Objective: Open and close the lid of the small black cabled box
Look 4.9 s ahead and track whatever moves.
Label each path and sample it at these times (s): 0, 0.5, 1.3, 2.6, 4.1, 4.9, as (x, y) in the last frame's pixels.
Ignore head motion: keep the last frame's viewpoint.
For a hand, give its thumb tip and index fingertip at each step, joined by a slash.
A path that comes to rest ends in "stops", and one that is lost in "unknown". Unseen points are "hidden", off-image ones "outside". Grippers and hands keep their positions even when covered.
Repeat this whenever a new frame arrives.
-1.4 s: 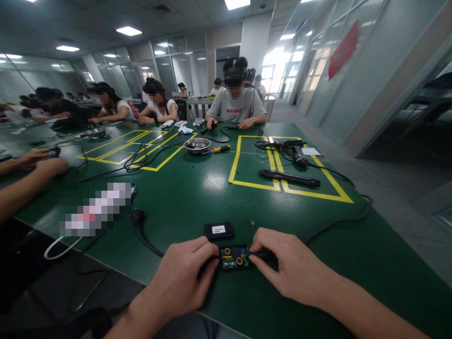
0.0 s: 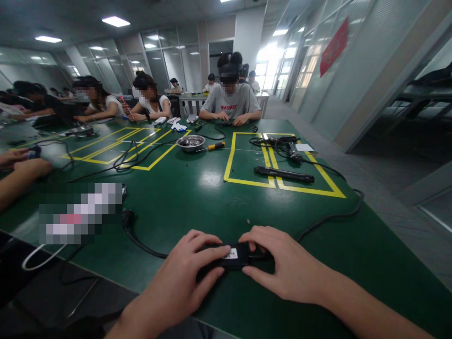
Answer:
black lid with white label: (232, 254) (218, 229) (218, 230) (234, 253) (216, 228) (216, 228)
left hand: (220, 265)/(236, 253) (207, 236)/(211, 234) (210, 257)/(220, 260) (216, 264)/(236, 250) (210, 257)/(221, 259) (207, 258)/(213, 267)
right hand: (249, 267)/(241, 254) (252, 261)/(248, 254) (254, 254)/(252, 261) (248, 268)/(239, 252) (253, 257)/(250, 260) (256, 257)/(260, 267)

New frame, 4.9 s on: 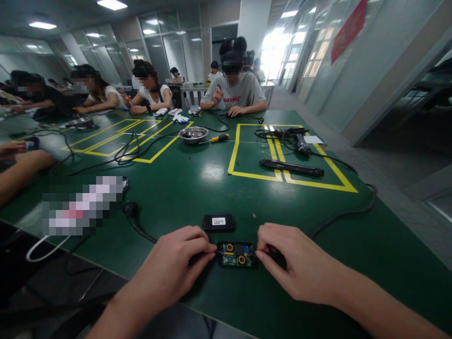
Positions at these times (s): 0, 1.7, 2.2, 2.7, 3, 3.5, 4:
black lid with white label: (219, 222) (238, 243) (236, 240) (236, 244) (220, 222) (214, 217) (209, 223)
black cabled box with circuit board: (236, 255) (238, 251) (236, 249) (236, 252) (231, 247) stops
left hand: (210, 252)/(217, 261) (229, 254)/(246, 242) (226, 249)/(240, 235) (225, 249)/(241, 240) (209, 230)/(212, 228) (209, 232)/(215, 234) (215, 243)/(220, 251)

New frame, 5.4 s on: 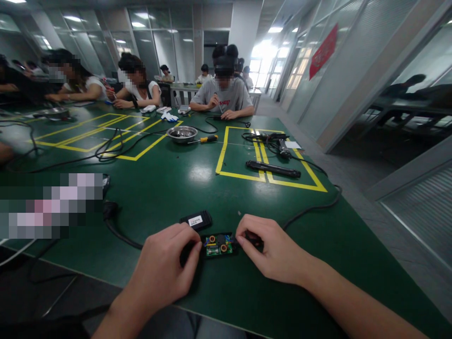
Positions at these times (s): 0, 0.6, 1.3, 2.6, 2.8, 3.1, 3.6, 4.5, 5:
black lid with white label: (196, 221) (198, 220) (222, 243) (202, 221) (202, 221) (202, 221) (203, 220) (222, 240) (224, 237)
left hand: (196, 241)/(199, 252) (193, 231)/(201, 236) (213, 251)/(230, 238) (200, 248)/(207, 247) (204, 251)/(207, 251) (195, 242)/(201, 249) (196, 226)/(207, 224) (215, 248)/(231, 238) (216, 247)/(230, 238)
right hand: (240, 236)/(241, 246) (239, 239)/(241, 247) (242, 238)/(236, 238) (238, 243)/(237, 245) (237, 243)/(236, 245) (242, 239)/(241, 245) (242, 241)/(244, 247) (241, 247)/(236, 235) unknown

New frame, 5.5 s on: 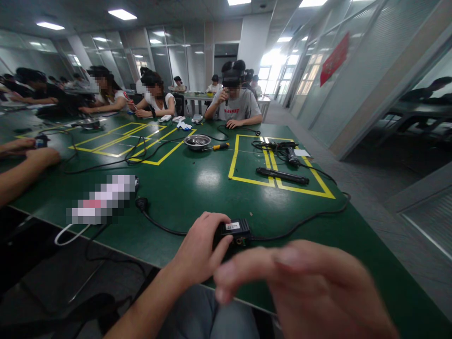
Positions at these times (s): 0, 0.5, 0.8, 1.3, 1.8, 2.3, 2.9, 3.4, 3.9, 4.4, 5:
black lid with white label: (235, 227) (225, 217) (224, 217) (224, 217) (224, 217) (233, 227) (227, 220) (224, 220) (224, 220) (222, 220) (232, 234)
left hand: (224, 235)/(231, 226) (216, 225)/(220, 230) (216, 240)/(219, 244) (213, 235)/(218, 244) (215, 232)/(220, 240) (222, 232)/(235, 227) (218, 229)/(226, 223) (215, 241)/(218, 244) (210, 237)/(216, 244) (215, 226)/(225, 221) (221, 239)/(235, 234)

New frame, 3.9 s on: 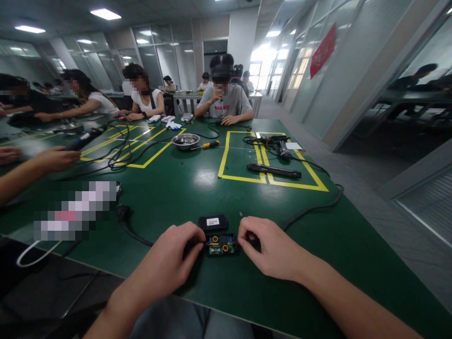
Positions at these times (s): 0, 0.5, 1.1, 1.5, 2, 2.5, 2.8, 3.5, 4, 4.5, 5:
black lid with white label: (213, 222) (212, 222) (221, 238) (225, 242) (212, 222) (211, 222) (211, 222) (215, 221) (223, 240) (214, 224) (214, 224)
left hand: (198, 243)/(204, 250) (205, 229)/(215, 224) (209, 244)/(224, 237) (211, 252)/(230, 245) (200, 228)/(210, 225) (202, 246)/(207, 250) (200, 244)/(208, 250) (204, 231)/(217, 224) (209, 251)/(227, 245) (202, 230)/(209, 231) (203, 245)/(204, 252)
right hand: (241, 240)/(244, 246) (243, 240)/(244, 243) (244, 240)/(244, 239) (245, 242)/(243, 239) (239, 246)/(238, 244) (237, 245)/(237, 245) (242, 243)/(240, 247) (246, 243)/(236, 231) (241, 255)/(229, 230) (238, 246)/(236, 240) (237, 244)/(239, 244)

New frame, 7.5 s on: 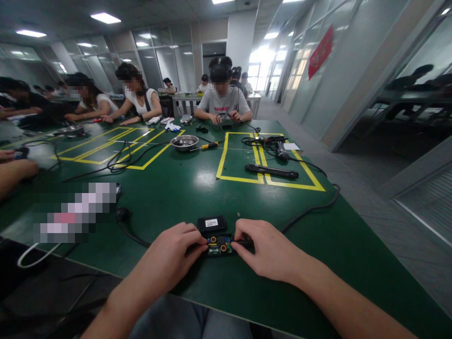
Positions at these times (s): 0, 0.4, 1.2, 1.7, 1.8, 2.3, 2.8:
black lid with white label: (212, 223) (212, 223) (212, 223) (212, 223) (212, 223) (216, 228) (223, 244)
left hand: (201, 246)/(205, 252) (202, 245)/(208, 250) (199, 247)/(210, 250) (196, 248)/(201, 257) (198, 243)/(205, 249) (204, 238)/(217, 227) (209, 253)/(226, 243)
right hand: (236, 245)/(239, 246) (235, 244)/(238, 245) (238, 243)/(239, 247) (242, 242)/(243, 248) (242, 242)/(243, 248) (241, 243)/(234, 235) (240, 247)/(231, 236)

